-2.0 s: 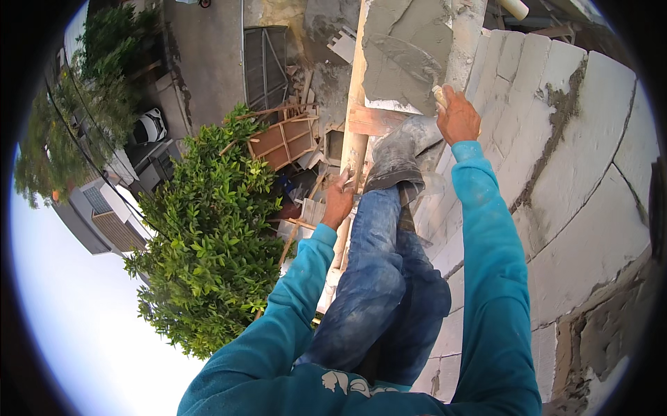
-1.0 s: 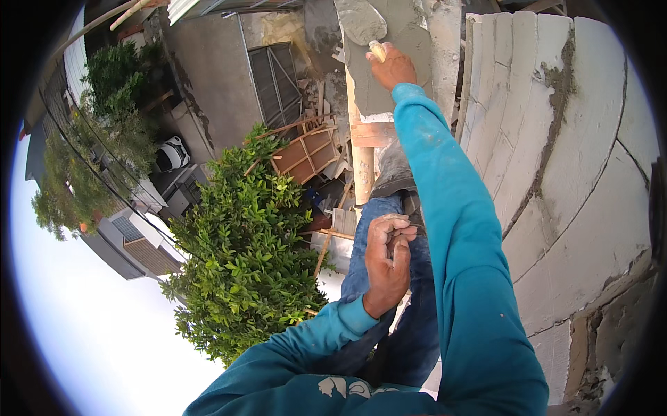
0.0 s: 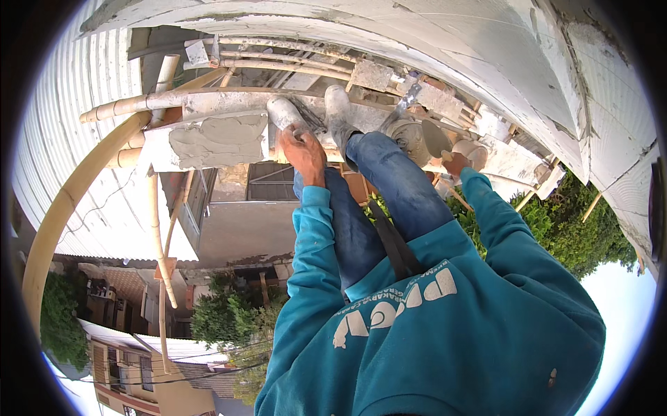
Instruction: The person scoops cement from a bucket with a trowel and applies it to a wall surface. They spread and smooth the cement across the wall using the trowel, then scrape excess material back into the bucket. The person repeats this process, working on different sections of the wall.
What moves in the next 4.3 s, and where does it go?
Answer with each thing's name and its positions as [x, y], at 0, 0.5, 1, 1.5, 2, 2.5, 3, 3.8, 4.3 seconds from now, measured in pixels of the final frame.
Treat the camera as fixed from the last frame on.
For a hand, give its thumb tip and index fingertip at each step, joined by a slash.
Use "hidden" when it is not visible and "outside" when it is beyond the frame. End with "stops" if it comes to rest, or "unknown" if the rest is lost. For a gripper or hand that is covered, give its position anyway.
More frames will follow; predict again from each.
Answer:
round-tipped mortar trowel with wooden handle: [438, 144] [413, 159] [393, 162] [393, 162] [393, 162] [393, 162] hidden hidden hidden
notched steel trowel with wooden handle: hidden [474, 165] [474, 165] [474, 165] [467, 164] [485, 176] [383, 70] [191, 75] [166, 123]
left hand: [303, 135]/[298, 126] [303, 92]/[302, 82] [307, 57]/[309, 55] [293, 44]/[294, 41] [248, 44]/[247, 39] [237, 62]/[237, 55] [258, 91]/[258, 82] [264, 151]/[259, 157] [277, 146]/[273, 151]
right hand: [442, 162]/[448, 163] [417, 170]/[421, 177] [442, 165]/[446, 169] [472, 180]/[472, 185] [478, 171]/[479, 175] [500, 194]/[500, 197] [417, 75]/[411, 69] [188, 96]/[186, 95] [167, 144]/[155, 140]

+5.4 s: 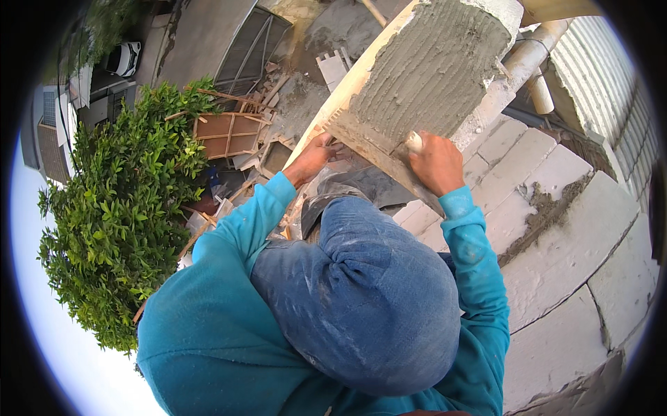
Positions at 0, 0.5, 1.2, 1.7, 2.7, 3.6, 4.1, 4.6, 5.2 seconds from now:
notched steel trowel with wooden handle: [384, 154] [473, 38] [487, 41] [402, 120] [464, 37] [476, 20] [400, 118] [370, 156] [372, 151]
left hand: [341, 152]/[348, 128] [341, 147]/[340, 116] [339, 146]/[341, 118] [334, 148]/[340, 117] [340, 145]/[342, 122] [341, 144]/[347, 124] [341, 146]/[348, 122] [328, 143]/[337, 130] [309, 146]/[322, 119]
right hand: [412, 153]/[419, 145] [486, 27]/[496, 24] [491, 31]/[497, 24] [432, 128]/[443, 111] [472, 37]/[481, 21] [494, 14]/[502, 4] [429, 123]/[432, 105] [399, 163]/[403, 146] [402, 162]/[405, 143]

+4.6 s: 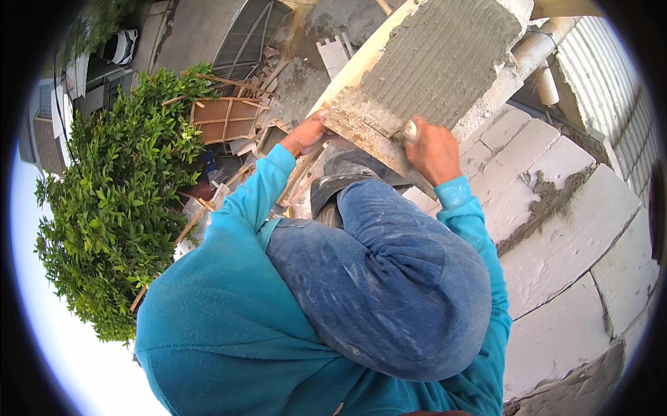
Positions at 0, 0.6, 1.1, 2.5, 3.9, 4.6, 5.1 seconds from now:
notched steel trowel with wooden handle: [379, 135] [383, 129] [365, 136] [396, 120] [529, 380] [616, 328] hidden
left hand: [336, 121]/[345, 109] [317, 123]/[330, 97] [304, 113]/[315, 87] [301, 101]/[311, 75] [376, 336]/[398, 304] [335, 319]/[339, 289] [329, 321]/[334, 293]
right hand: [409, 142]/[414, 126] [413, 141]/[416, 123] [400, 153]/[400, 141] [422, 137]/[421, 115] [521, 388]/[521, 381] [608, 343]/[607, 331] unknown

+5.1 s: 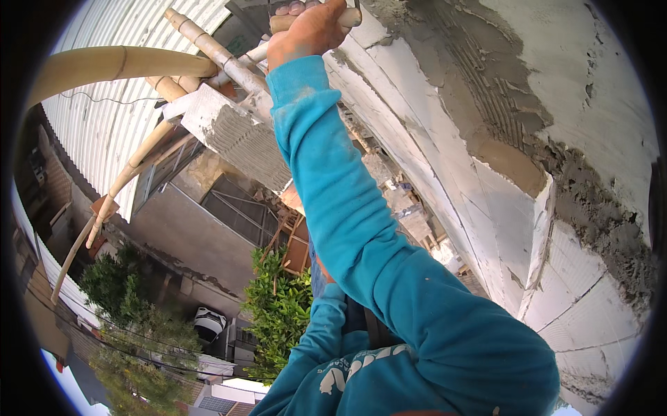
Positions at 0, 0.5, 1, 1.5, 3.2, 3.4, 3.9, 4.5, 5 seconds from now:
notched steel trowel with wooden handle: [313, 10] [468, 101] [377, 2] [423, 79] [513, 140] [502, 150] [458, 91] [498, 185] [441, 157]
right hand: outside [476, 109]/[466, 111] outside/[388, 2] [424, 87]/[423, 96] [479, 151]/[497, 136] [470, 170]/[491, 155] [435, 111]/[455, 96] [469, 192]/[492, 184] [449, 162]/[446, 168]

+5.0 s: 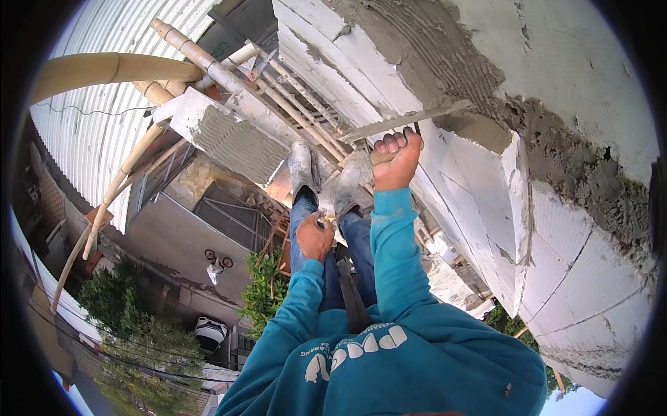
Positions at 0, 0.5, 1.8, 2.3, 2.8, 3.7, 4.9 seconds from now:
notched steel trowel with wooden handle: [401, 127] [397, 78] [424, 111] [366, 47] [321, 14] [280, 16] [374, 51]
right hand: [410, 131]/[408, 137] [406, 81]/[403, 88] [427, 114]/[423, 121] [376, 53]/[370, 60] [341, 13]/[330, 18] [298, 8]/[293, 13] [375, 53]/[373, 59]

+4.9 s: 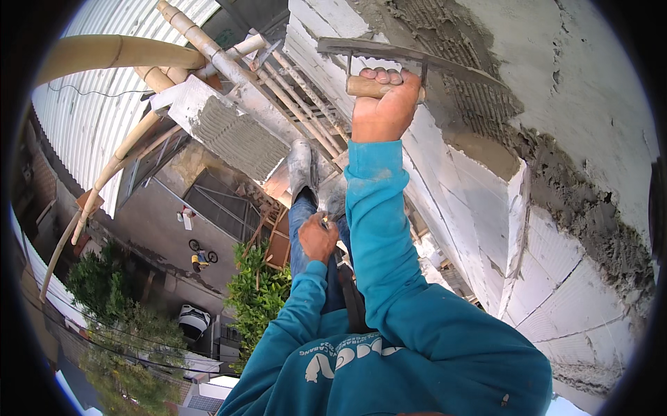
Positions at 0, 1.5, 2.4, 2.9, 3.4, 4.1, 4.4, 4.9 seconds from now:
notched steel trowel with wooden handle: [401, 64] [394, 99] [406, 145] outside [386, 31] [435, 124] [434, 126] [425, 168]
right hand: [402, 67]/[399, 73] [393, 101]/[392, 109] [419, 145]/[422, 147] outside [387, 14]/[404, 2] [444, 117]/[459, 104] [444, 125]/[460, 119] [432, 170]/[446, 170]

